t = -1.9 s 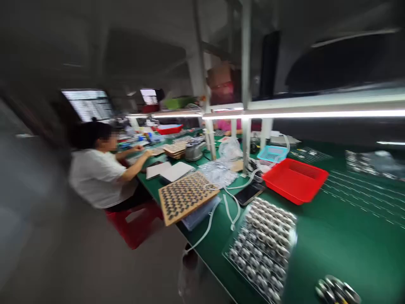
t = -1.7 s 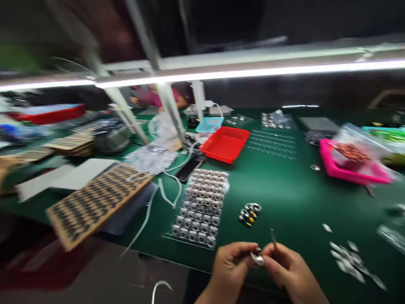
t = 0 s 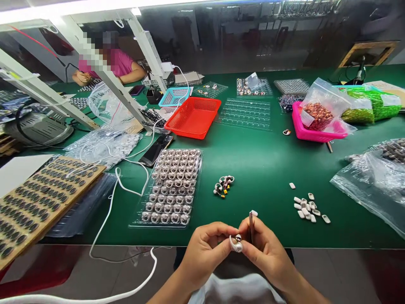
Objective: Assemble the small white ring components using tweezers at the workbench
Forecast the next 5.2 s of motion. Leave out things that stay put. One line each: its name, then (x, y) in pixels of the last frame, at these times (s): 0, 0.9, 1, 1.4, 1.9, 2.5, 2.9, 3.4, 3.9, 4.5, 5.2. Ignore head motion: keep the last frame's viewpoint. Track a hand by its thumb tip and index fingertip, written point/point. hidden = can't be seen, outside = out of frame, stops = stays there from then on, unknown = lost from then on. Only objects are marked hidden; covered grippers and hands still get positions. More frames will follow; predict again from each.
white ring component: (236, 243) (239, 235) (237, 236) (235, 231) (232, 229) (231, 229) (233, 236) (246, 230) (246, 220) (254, 226) (236, 225)
metal tweezers: (252, 228) (257, 226) (258, 226) (289, 230) (277, 235) (271, 224) (269, 229) (306, 212) (329, 201) hidden hidden
left hand: (239, 240)/(241, 236) (243, 232)/(239, 229) (242, 234)/(238, 232) (239, 228)/(236, 227) (236, 226)/(233, 224) (236, 226)/(233, 226) (238, 234)/(235, 233) (250, 229)/(247, 231) (253, 218)/(248, 222) (256, 226)/(254, 221) unknown
right hand: (240, 240)/(241, 240) (242, 232)/(242, 235) (247, 231)/(243, 235) (287, 231)/(267, 223) (271, 241)/(262, 231) (267, 225)/(258, 225) (266, 236)/(257, 238) (301, 267)/(286, 266) (325, 198)/(313, 197) unknown

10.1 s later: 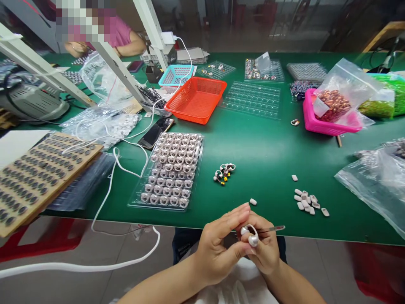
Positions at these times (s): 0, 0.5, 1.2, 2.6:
white ring component: (250, 235) (238, 222) (233, 225) hidden
metal tweezers: (267, 231) (250, 223) hidden hidden
left hand: (254, 249)/(253, 213) (243, 236)/(242, 214) (233, 220)/(228, 226) (148, 174)/(162, 169)
right hand: (244, 236)/(242, 241) (236, 223)/(234, 223) (236, 228)/(231, 213) (247, 217)/(238, 211)

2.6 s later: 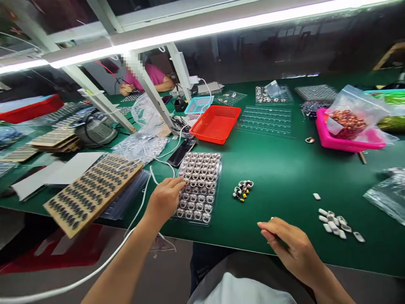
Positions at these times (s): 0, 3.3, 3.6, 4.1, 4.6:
metal tweezers: hidden hidden (280, 224) (283, 239) (278, 229)
white ring component with yellow tab: hidden (267, 233) (271, 235) (267, 242) (269, 235)
left hand: (178, 189)/(188, 185) (263, 233)/(266, 228) (264, 233)/(265, 228) (263, 234)/(268, 230) (265, 233)/(271, 230)

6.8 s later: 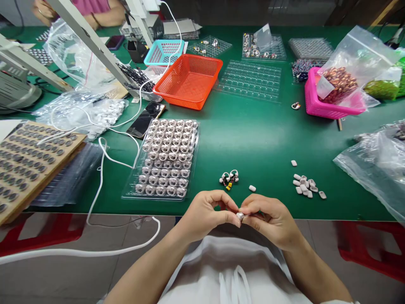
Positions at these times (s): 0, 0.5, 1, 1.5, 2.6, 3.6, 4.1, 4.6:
white ring component with yellow tab: (240, 217) (238, 213) (239, 205) (242, 234) (233, 203) hidden hidden (220, 203)
left hand: (242, 221)/(235, 214) (244, 225)/(241, 208) (247, 238)/(249, 228) (242, 234)/(241, 224) (236, 205)/(241, 203) unknown
right hand: (243, 218)/(242, 219) (244, 213)/(240, 212) (246, 204)/(238, 201) (250, 220)/(236, 225) (247, 208)/(243, 211) unknown

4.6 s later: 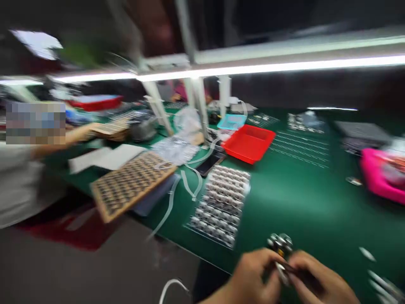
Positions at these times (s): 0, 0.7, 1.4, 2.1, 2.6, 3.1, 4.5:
metal tweezers: (297, 273) (334, 299) (320, 283) (309, 270) (305, 263) (307, 271) (386, 296)
white ring component with yellow tab: (282, 272) (307, 286) (301, 286) (302, 274) (299, 272) (295, 271) (298, 278)
left hand: (289, 276)/(293, 271) (325, 288)/(306, 280) (311, 291)/(296, 276) (294, 274)/(301, 273) (293, 273)/(302, 277) (291, 274)/(296, 274) (310, 279)/(303, 274)
right hand: (290, 275)/(290, 282) (316, 294)/(314, 294) (311, 296)/(308, 298) (302, 274)/(304, 281) (300, 270)/(298, 278) (299, 272)/(297, 281) (368, 288)/(345, 270)

